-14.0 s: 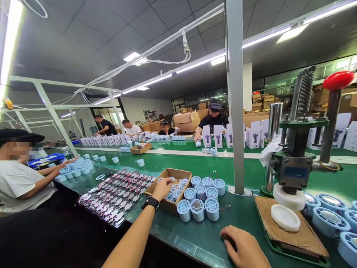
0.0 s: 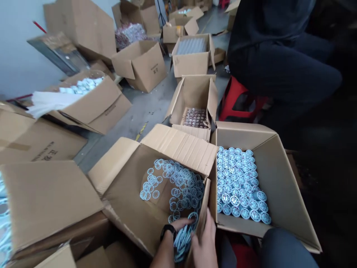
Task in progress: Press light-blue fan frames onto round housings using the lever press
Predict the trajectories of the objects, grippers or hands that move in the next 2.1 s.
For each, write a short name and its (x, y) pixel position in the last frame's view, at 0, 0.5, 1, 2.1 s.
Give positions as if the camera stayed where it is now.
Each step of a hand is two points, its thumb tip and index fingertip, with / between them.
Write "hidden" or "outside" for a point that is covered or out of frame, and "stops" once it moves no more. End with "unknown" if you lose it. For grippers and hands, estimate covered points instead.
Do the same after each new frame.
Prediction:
right hand: (201, 227)/(211, 205) (178, 243)/(176, 226) (177, 231)/(170, 219) unknown

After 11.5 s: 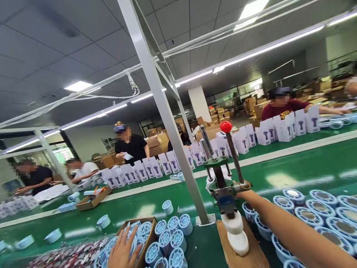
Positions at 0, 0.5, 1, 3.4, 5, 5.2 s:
round light-blue housing: (167, 207) (176, 210) (166, 238) (199, 240) stops
left hand: (140, 242)/(137, 227) (173, 200)/(170, 195) (164, 246)/(169, 227) (135, 255)/(133, 255) unknown

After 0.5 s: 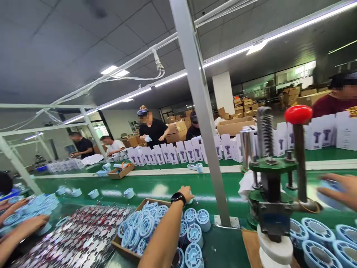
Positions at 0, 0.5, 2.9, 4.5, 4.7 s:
round light-blue housing: (189, 198) (179, 224) (213, 236) stops
left hand: (188, 189)/(186, 183) (179, 236)/(185, 218) (149, 233)/(148, 232) unknown

